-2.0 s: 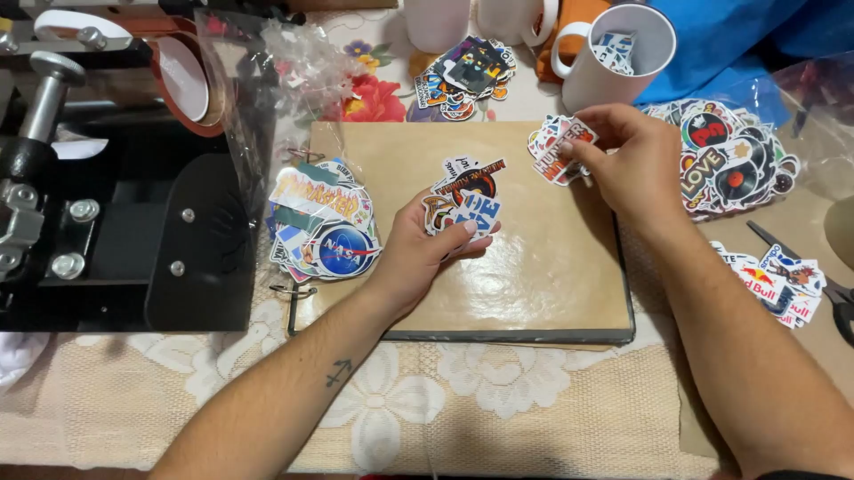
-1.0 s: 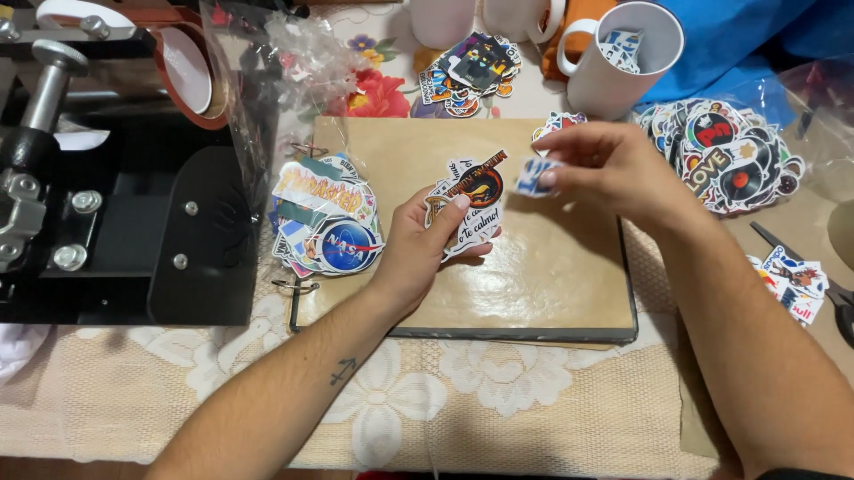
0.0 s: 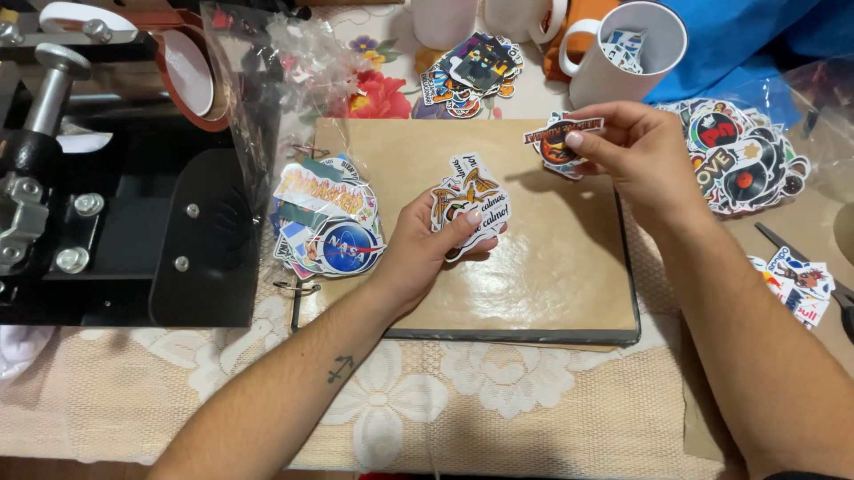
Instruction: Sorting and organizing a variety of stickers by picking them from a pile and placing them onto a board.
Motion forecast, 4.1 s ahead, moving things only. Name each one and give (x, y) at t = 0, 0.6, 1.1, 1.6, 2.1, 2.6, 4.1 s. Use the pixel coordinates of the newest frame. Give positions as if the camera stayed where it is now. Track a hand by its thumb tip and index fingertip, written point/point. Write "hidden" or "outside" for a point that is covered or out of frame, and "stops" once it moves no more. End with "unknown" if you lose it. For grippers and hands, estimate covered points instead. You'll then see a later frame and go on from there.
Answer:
round dark sticker with red banner: (560, 140) (577, 126) (568, 131) (582, 123) (569, 154) hidden hidden
white 'Te calmas' sticker: (486, 216) (481, 212) (482, 210) (482, 210) (484, 206) (490, 212) (545, 147)
left hand: (481, 211)/(478, 199) (471, 225)/(474, 191) (469, 228)/(476, 189) (468, 228)/(475, 189) (473, 213)/(473, 192) (481, 219)/(473, 190) (465, 211)/(466, 192)
right hand: (566, 140)/(571, 116) (581, 127)/(594, 110) (581, 144)/(599, 153) (589, 130)/(615, 141) (567, 137)/(601, 107) (507, 199)/(507, 178) (556, 143)/(576, 116)

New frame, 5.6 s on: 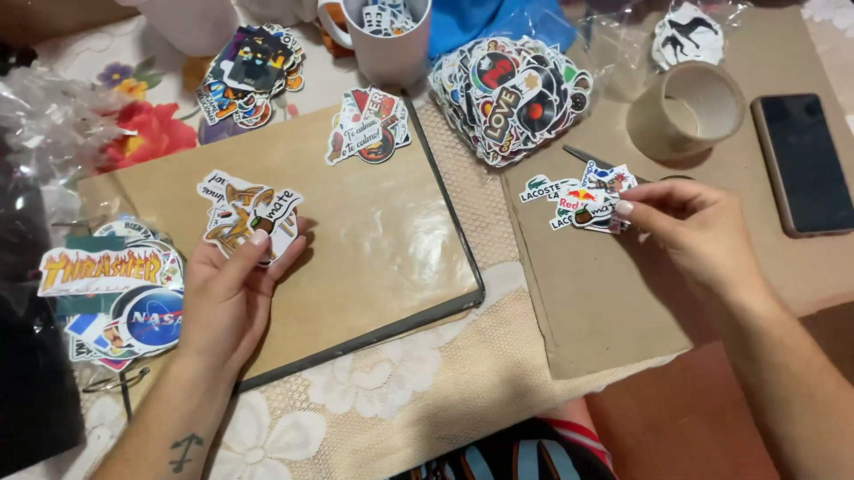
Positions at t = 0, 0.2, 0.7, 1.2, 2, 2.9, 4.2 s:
handful of assorted stickers: (248, 215) (250, 214) (273, 221) (267, 216) (265, 220) (273, 215) (298, 217)
'mate' gourd sticker: (596, 212) (595, 206) (559, 213) (559, 213) (559, 213) (559, 213) hidden
'mate' gourd sticker: (275, 213) (276, 214) (283, 240) (561, 201) (596, 198) (551, 217) hidden
gold and white emblem sticker: (240, 219) (241, 216) (283, 219) (274, 224) (267, 228) (290, 218) outside
left hand: (266, 235)/(271, 207) (267, 236)/(273, 207) (285, 239)/(275, 207) (280, 240)/(280, 212) (280, 243)/(283, 211) (285, 241)/(284, 214) (304, 238)/(302, 203)
right hand: (618, 208)/(621, 199) (609, 189)/(617, 177) (320, 223)/(320, 206) (597, 194)/(587, 176) (619, 187)/(620, 186) (321, 252)/(318, 193) outside

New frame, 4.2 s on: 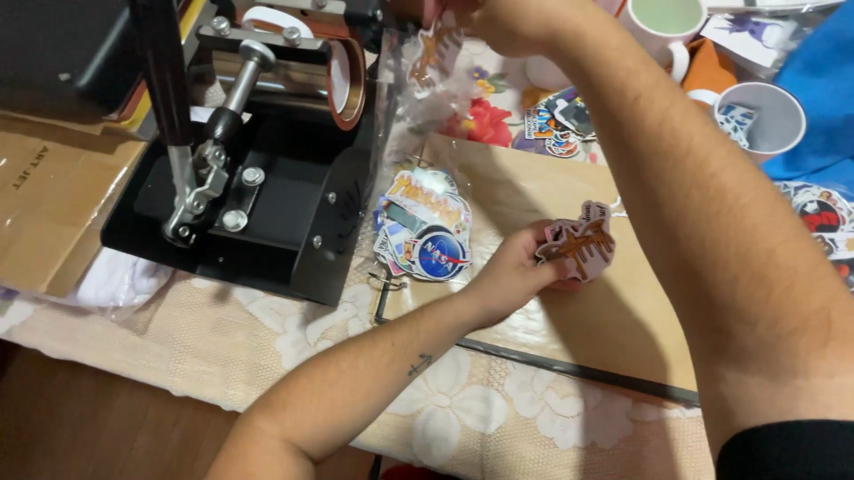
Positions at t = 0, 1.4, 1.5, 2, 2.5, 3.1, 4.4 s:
handful of assorted stickers: (579, 245) (568, 232) (570, 232) (563, 238) (571, 243) (570, 241) (567, 256)
gold and white emblem sticker: (431, 56) (451, 211) (451, 211) (451, 211) (451, 211) hidden hidden
gold and white emblem sticker: (580, 248) (581, 237) (585, 238) (644, 204) (463, 106) (447, 198) (447, 198)
white 'Te calmas' sticker: hidden hidden hidden (581, 225) (597, 234) (592, 231) (590, 264)
black '101' drink sticker: hidden hidden hidden (539, 243) (545, 245) (545, 243) (576, 263)
left hand: (578, 264)/(586, 236) (572, 251)/(570, 230) (571, 246)/(572, 229) (571, 250)/(569, 242) (574, 255)/(580, 234) (575, 257)/(580, 240) (580, 257)/(575, 250)
right hand: (464, 13)/(446, 22) (594, 240)/(624, 245) (601, 241)/(602, 230) (680, 206)/(652, 178) (481, 99)/(449, 95) (476, 69)/(472, 62) (605, 263)/(604, 242)

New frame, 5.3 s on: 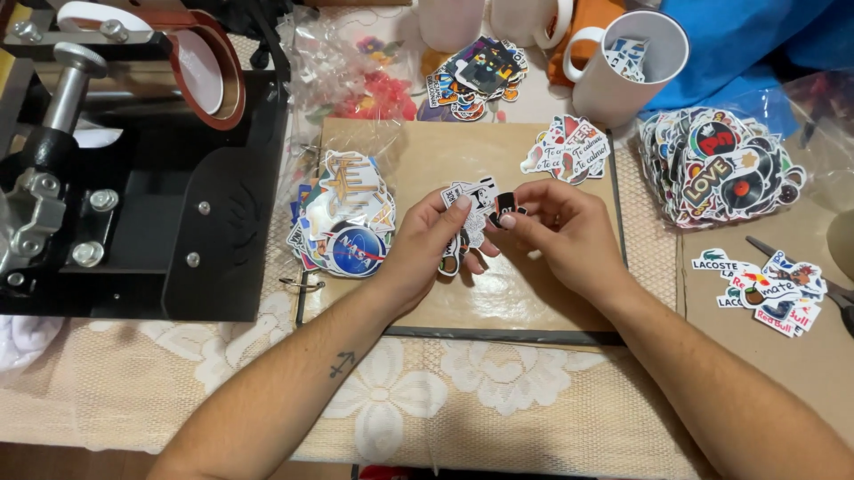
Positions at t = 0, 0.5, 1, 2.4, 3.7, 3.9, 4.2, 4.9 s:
handful of assorted stickers: (466, 220) (463, 211) (461, 214) (463, 199) (458, 204) stops
black '101' drink sticker: (506, 209) (661, 228) (779, 296) (552, 151) stops
'mate' gourd sticker: hidden (458, 248) (458, 254) (480, 215) (790, 158) (779, 266) (752, 294) (784, 274)
left hand: (466, 205)/(482, 212) (464, 232)/(474, 199) (452, 255)/(470, 202) (477, 224)/(472, 188) (475, 223)/(468, 194) (482, 223)/(470, 199) (475, 228)/(465, 198) (477, 230)/(467, 201)
right hand: (504, 221)/(509, 199) (670, 240)/(658, 212) (812, 301)/(826, 276) (484, 239)/(495, 212) (749, 198)/(761, 160) (793, 281)/(764, 274) (774, 322)/(762, 292) (795, 301)/(810, 282)

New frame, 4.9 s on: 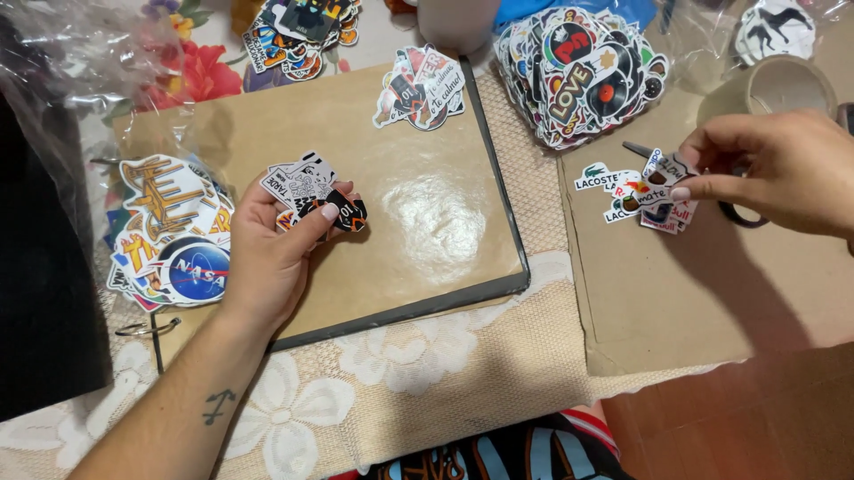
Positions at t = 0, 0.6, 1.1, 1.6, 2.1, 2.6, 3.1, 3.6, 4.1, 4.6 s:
'mate' gourd sticker: (645, 197) (646, 196) (582, 154) (391, 97) (392, 103) (392, 103) (392, 103) hidden hidden hidden
'mate' gourd sticker: (667, 168) (654, 180) (585, 148) (392, 90) (388, 101) (388, 101) (388, 101) hidden hidden hidden
black and orange '101' sticker: (347, 212) (350, 210) (348, 208) (349, 208) (366, 179) (346, 192) (349, 188) (376, 147) (365, 166) (396, 110)
left hand: (334, 207)/(318, 175) (336, 206)/(321, 175) (335, 206)/(322, 167) (336, 203)/(325, 174) (330, 193)/(324, 164) (336, 195)/(321, 156) (342, 197)/(330, 167) (326, 190)/(322, 169) stops
right hand: (680, 194)/(691, 170) (671, 201)/(673, 186) (590, 180)/(596, 155) (392, 100)/(397, 59) (374, 179)/(376, 158) (358, 197)/(358, 170) (356, 188)/(356, 168) (383, 140)/(384, 133) (367, 160)/(361, 142) (401, 99)/(404, 85)

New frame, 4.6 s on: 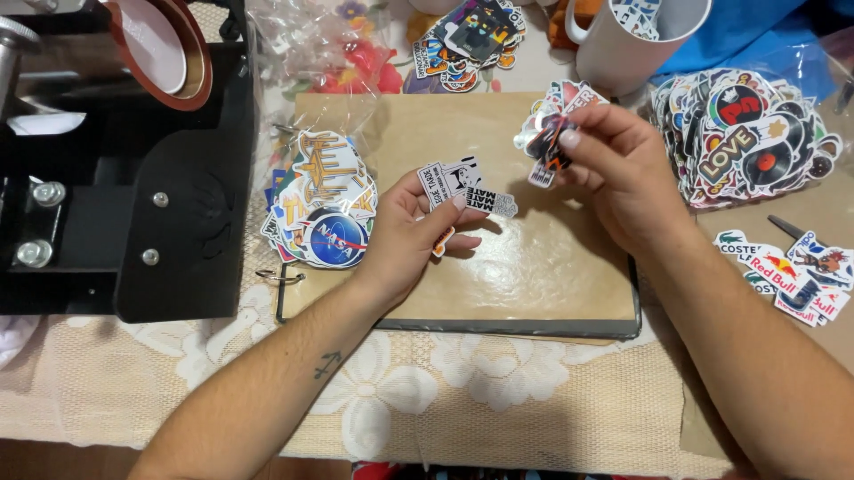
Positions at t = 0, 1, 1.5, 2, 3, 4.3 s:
handful of assorted stickers: (458, 191) (461, 200) (476, 213) (509, 163) hidden hidden
black and orange '101' sticker: (550, 143) (534, 137) (542, 134) (557, 142) hidden hidden
small pile of lettered stickers: (566, 109) (566, 109) (566, 109) (566, 109) (563, 134) outside
left hand: (463, 203)/(463, 185) (465, 192)/(478, 190) (505, 171)/(511, 164) (520, 170)/(514, 133) (541, 164)/(537, 105) (532, 105)/(517, 125)
right hand: (561, 135)/(564, 122) (544, 134)/(542, 121) (551, 134)/(551, 114) (559, 143)/(567, 111) (563, 161)/(589, 88) outside

